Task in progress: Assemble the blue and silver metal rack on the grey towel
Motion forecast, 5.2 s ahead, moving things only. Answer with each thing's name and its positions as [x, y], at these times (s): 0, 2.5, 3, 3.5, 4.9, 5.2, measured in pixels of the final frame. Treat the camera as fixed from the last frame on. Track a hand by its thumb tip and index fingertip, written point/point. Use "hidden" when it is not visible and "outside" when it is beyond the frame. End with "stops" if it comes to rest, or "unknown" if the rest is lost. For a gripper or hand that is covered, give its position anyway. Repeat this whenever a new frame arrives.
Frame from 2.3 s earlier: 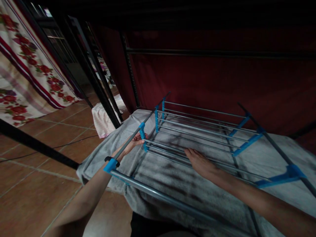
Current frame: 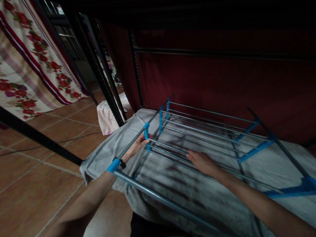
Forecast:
blue and silver metal rack: [201, 155] [198, 161] [198, 161] [198, 161] [194, 155] [194, 155]
silver metal rod: hidden [209, 105] [187, 137] [229, 153] [201, 158] [201, 159]
left hand: [151, 141]/[151, 138] [135, 149]/[134, 145] unknown
right hand: [188, 156]/[189, 160] [216, 126]/[210, 124] [204, 144]/[192, 140] [212, 161]/[204, 154] outside/[306, 178] outside/[306, 178]

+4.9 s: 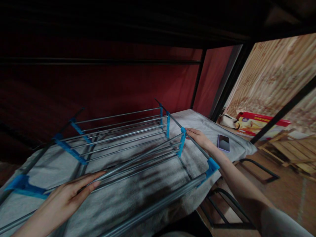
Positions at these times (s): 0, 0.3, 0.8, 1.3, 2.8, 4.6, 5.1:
blue and silver metal rack: [133, 161] [134, 161] [136, 161] [141, 158] [121, 161] [119, 163] [122, 171]
silver metal rod: [123, 165] [124, 166] [126, 162] [129, 155] [134, 158] [134, 156] [131, 154]
left hand: [98, 187]/[105, 173] [98, 187]/[105, 174] [101, 180]/[107, 169] [94, 174]/[110, 163] [7, 186]/[19, 186] [19, 181]/[37, 176] outside
right hand: [185, 131]/[182, 131] [185, 132]/[182, 131] [185, 132]/[182, 132] [179, 131]/[177, 123] [48, 191]/[46, 193] [31, 193]/[38, 197] [54, 188]/[46, 184]

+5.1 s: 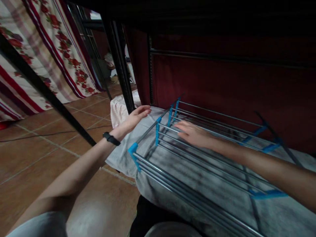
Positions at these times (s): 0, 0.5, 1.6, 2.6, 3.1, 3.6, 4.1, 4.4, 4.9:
blue and silver metal rack: [205, 153] [205, 153] [205, 158] [209, 160] [203, 153] stops
silver metal rod: [210, 146] [206, 142] [206, 142] [206, 142] [202, 143] [203, 141] stops
left hand: [151, 112]/[153, 109] [214, 229]/outside outside outside [258, 173]/[259, 171] [268, 171]/[273, 175] [271, 170]/[277, 174] [271, 170]/[278, 174] [272, 170]/[279, 176]
right hand: [179, 133]/[173, 128] outside outside outside outside outside outside/[310, 179] outside/[309, 178] outside/[305, 178]

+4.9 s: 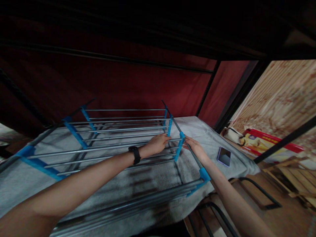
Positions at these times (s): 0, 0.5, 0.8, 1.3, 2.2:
left hand: [167, 142]/[172, 143] [167, 142]/[171, 144] [167, 142]/[172, 144] [167, 143]/[171, 144] [164, 145]/[165, 144]

